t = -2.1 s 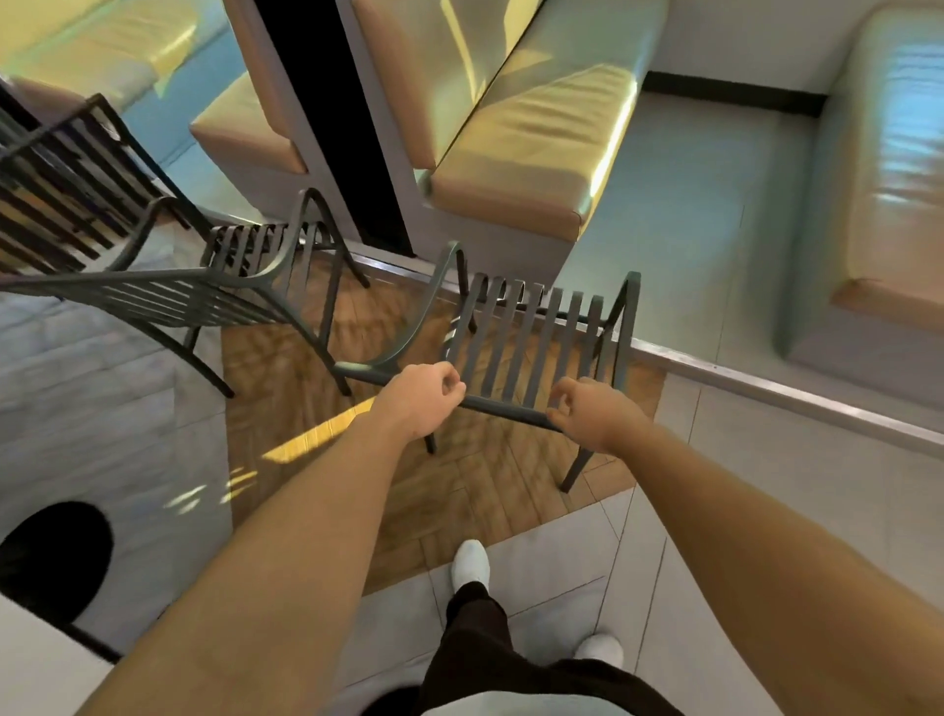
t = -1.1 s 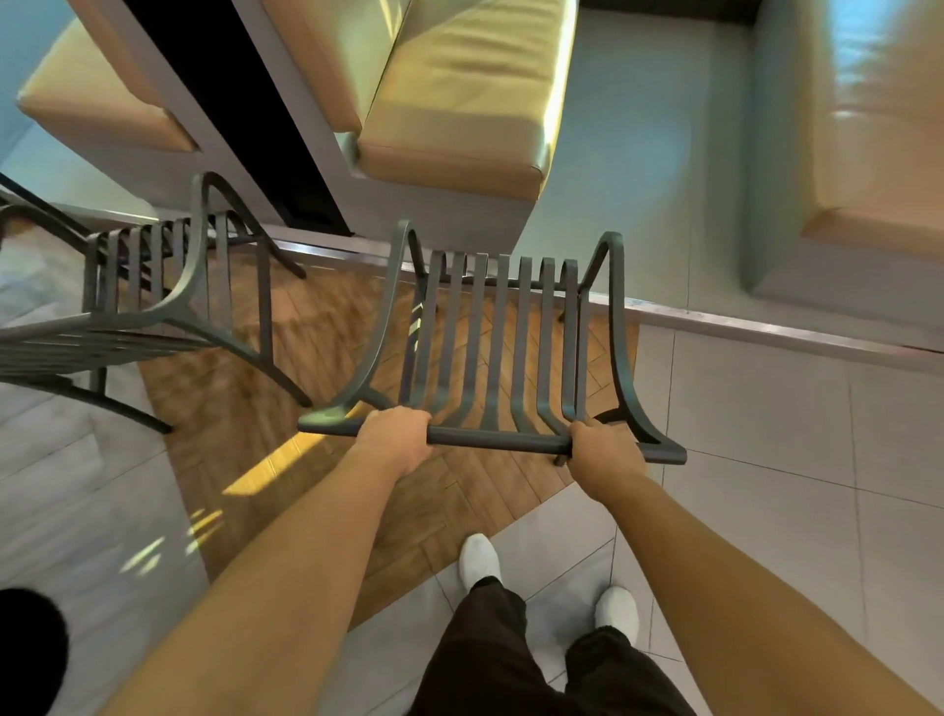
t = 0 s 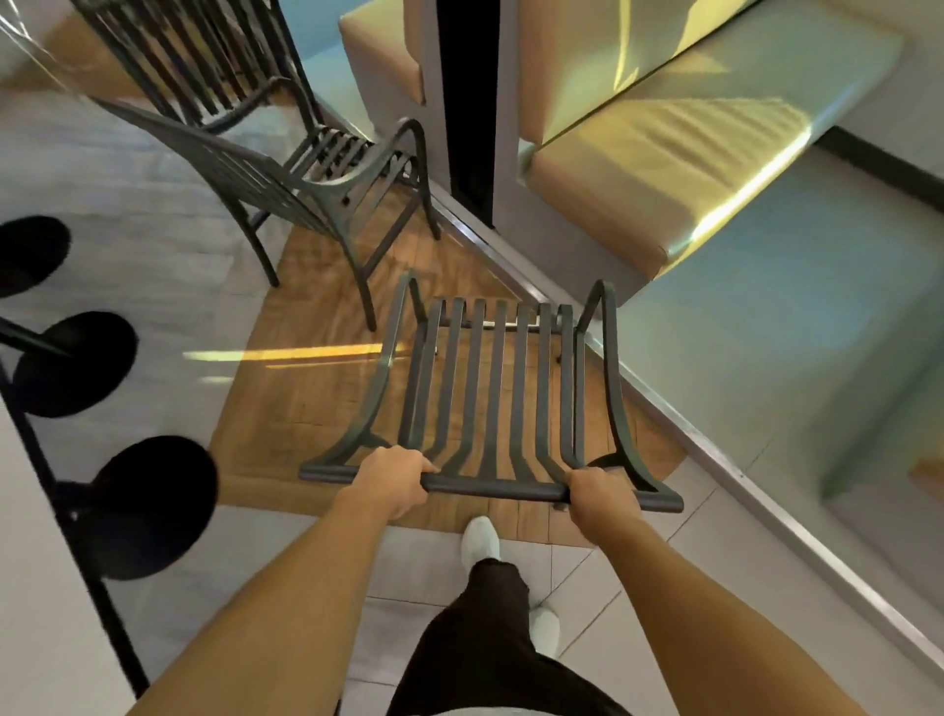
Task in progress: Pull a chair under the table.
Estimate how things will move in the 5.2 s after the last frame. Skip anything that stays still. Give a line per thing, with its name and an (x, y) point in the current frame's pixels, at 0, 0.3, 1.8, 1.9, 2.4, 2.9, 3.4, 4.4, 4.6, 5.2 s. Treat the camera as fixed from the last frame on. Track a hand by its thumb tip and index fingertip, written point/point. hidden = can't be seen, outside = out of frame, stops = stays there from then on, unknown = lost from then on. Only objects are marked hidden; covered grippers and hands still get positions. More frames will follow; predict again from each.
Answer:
dark gray slatted armchair: (494, 406) (490, 386) (478, 463) (469, 471) (477, 483) (458, 554) (418, 592) (378, 620) (378, 621) (325, 645)
left hand: (424, 486)/(437, 467) (431, 459)/(442, 446) (583, 561)/(570, 548) (584, 558)/(569, 548) (624, 521)/(607, 516) (614, 552)/(598, 551) (559, 584)/(542, 581) (506, 589)/(489, 592) (506, 576)/(492, 588) (363, 496)/(376, 500)
right hand: (576, 494)/(574, 489) (586, 456)/(576, 449) (623, 392)/(594, 416) (612, 386)/(584, 413) (568, 348)/(558, 387) (512, 399)/(511, 435) (451, 432)/(452, 473) (404, 463)/(393, 488) (427, 476)/(397, 489) (346, 356)/(344, 355)

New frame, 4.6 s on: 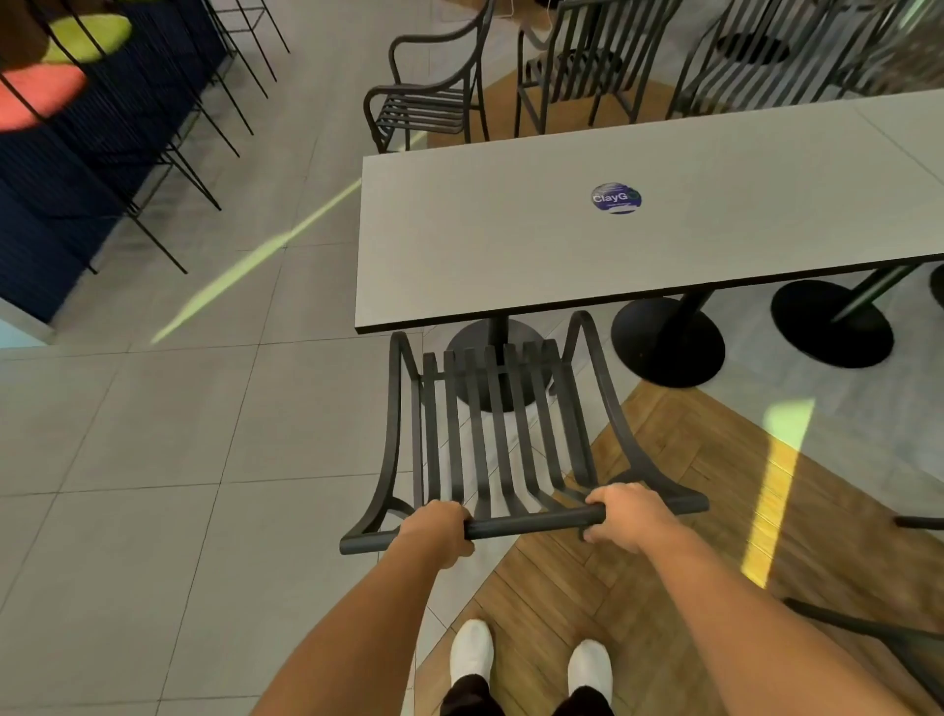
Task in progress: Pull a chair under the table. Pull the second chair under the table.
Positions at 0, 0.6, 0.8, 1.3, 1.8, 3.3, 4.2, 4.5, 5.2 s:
dark gray slatted armchair: (499, 443) (508, 404) stops
dark gray slatted armchair: (892, 638) (892, 638) (892, 638) (892, 638) (892, 638) outside outside outside outside
left hand: (470, 543)/(469, 527) (598, 464)/(589, 474) (723, 483)/(702, 488) outside outside outside outside outside outside
right hand: (585, 531)/(587, 500) (753, 521)/(756, 523) (907, 596)/(909, 619) outside outside outside outside outside outside

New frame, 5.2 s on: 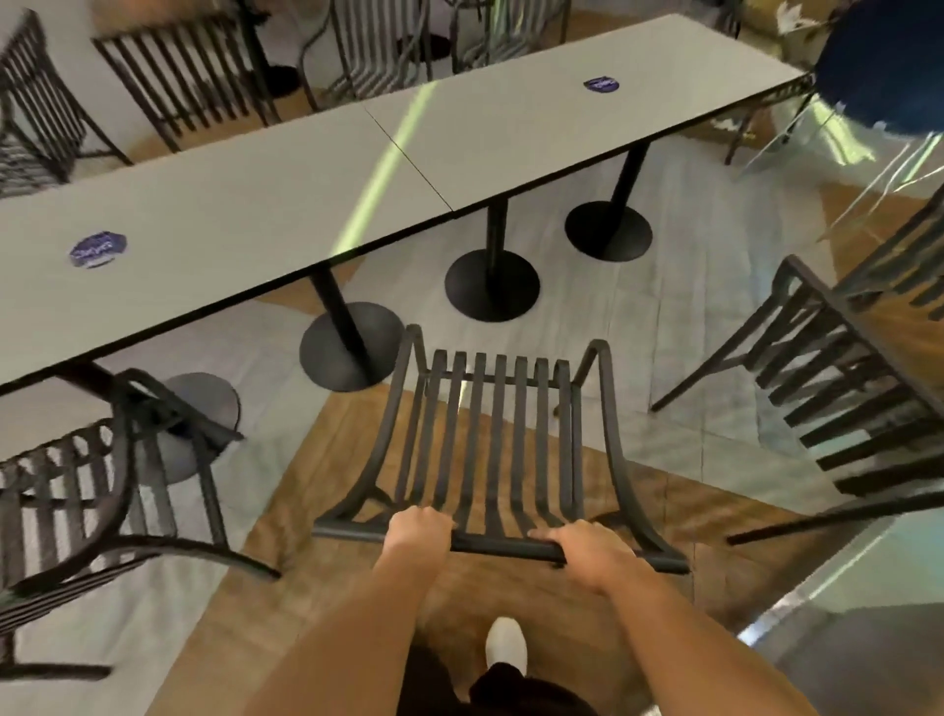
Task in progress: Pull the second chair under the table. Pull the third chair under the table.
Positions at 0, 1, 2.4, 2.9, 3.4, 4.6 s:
dark gray slatted armchair: (494, 455) (353, 434) (344, 361) (377, 363) stops
left hand: (433, 531)/(442, 527) (313, 506)/(323, 501) (364, 361)/(357, 368) (552, 295)/(540, 307) (762, 297)/(740, 304) (837, 326)/(847, 322)
right hand: (571, 565)/(523, 527) (433, 437)/(388, 445) (455, 341)/(454, 344) (673, 317)/(680, 330) (877, 344)/(878, 358) (932, 414)/(929, 411)

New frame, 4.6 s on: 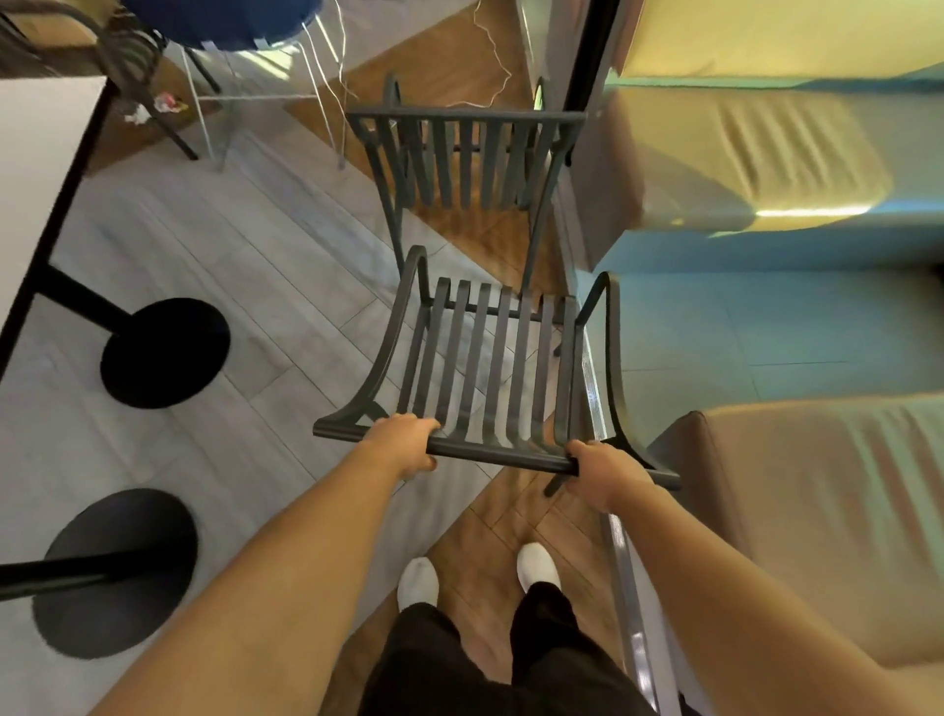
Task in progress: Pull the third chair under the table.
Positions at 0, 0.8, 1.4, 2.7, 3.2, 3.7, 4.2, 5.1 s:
dark gray slatted armchair: (490, 376) (478, 389) (441, 439) (354, 618) (301, 647) (219, 636) (171, 620) (137, 599)
left hand: (435, 459)/(436, 424) (413, 476)/(426, 477) (442, 574)/(450, 569) outside outside outside outside (137, 635)/(136, 637)
right hand: (572, 475)/(566, 462) (581, 470)/(578, 477) (581, 459)/(566, 464) (483, 543)/(456, 573) (396, 535)/(374, 568) (295, 527)/(270, 562) (225, 515)/(200, 548) (167, 504)/(182, 488)

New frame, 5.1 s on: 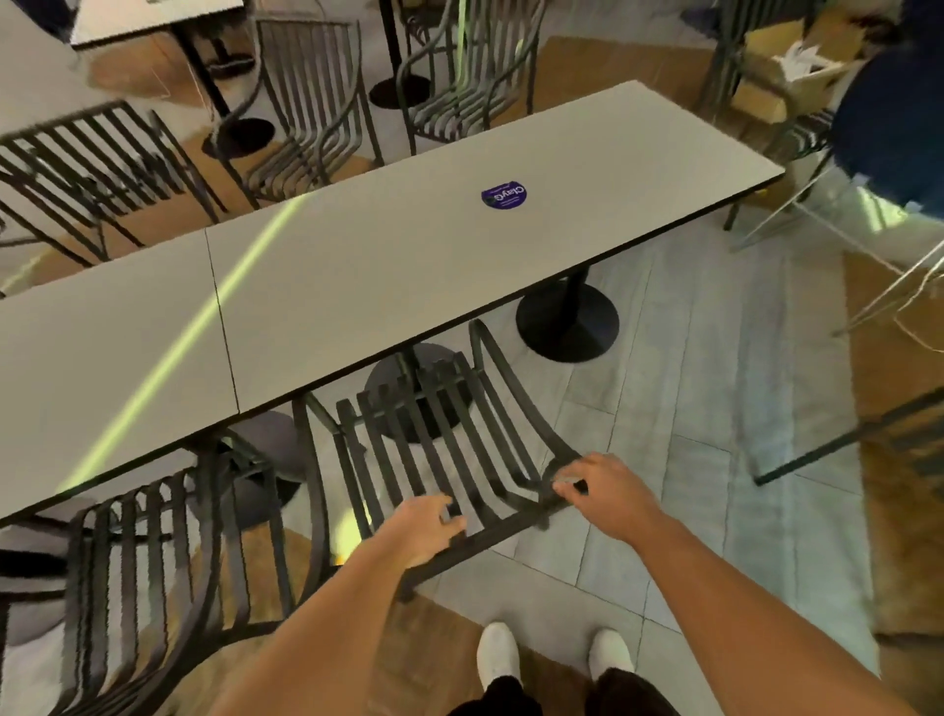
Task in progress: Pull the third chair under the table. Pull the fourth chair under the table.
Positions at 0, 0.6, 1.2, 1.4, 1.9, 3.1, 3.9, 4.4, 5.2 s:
dark gray slatted armchair: (900, 435) (900, 435) (900, 435) (900, 435) outside outside outside (880, 435) (728, 365)
left hand: (463, 517)/(453, 506) (763, 469)/(744, 474) outside outside outside outside outside outside (827, 412)/(820, 399)
right hand: (555, 482)/(562, 475) (908, 539)/(908, 536) outside outside outside outside outside outside (930, 361)/(882, 362)

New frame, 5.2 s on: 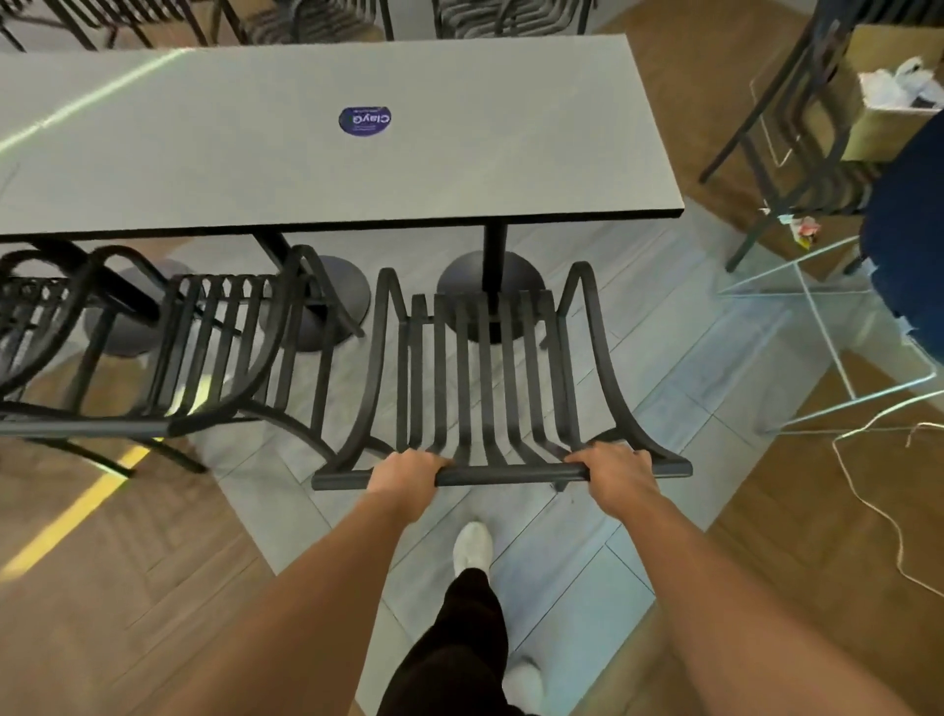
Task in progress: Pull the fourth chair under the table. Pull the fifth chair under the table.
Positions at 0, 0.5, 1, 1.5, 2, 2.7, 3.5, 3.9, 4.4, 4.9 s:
dark gray slatted armchair: (484, 391) (484, 355) (495, 363) (495, 363) (495, 363) (495, 363) hidden hidden hidden hidden
left hand: (424, 470)/(453, 457) (441, 419)/(461, 404) (524, 342)/(506, 351) (650, 254)/(635, 273) (702, 171)/(690, 188) outside/(676, 17) outside outside outside outside
right hand: (600, 475)/(563, 454) (582, 415)/(564, 399) (612, 343)/(622, 342) (753, 265)/(748, 269) (790, 186)/(782, 193) (760, 0)/(756, 14) outside outside outside outside

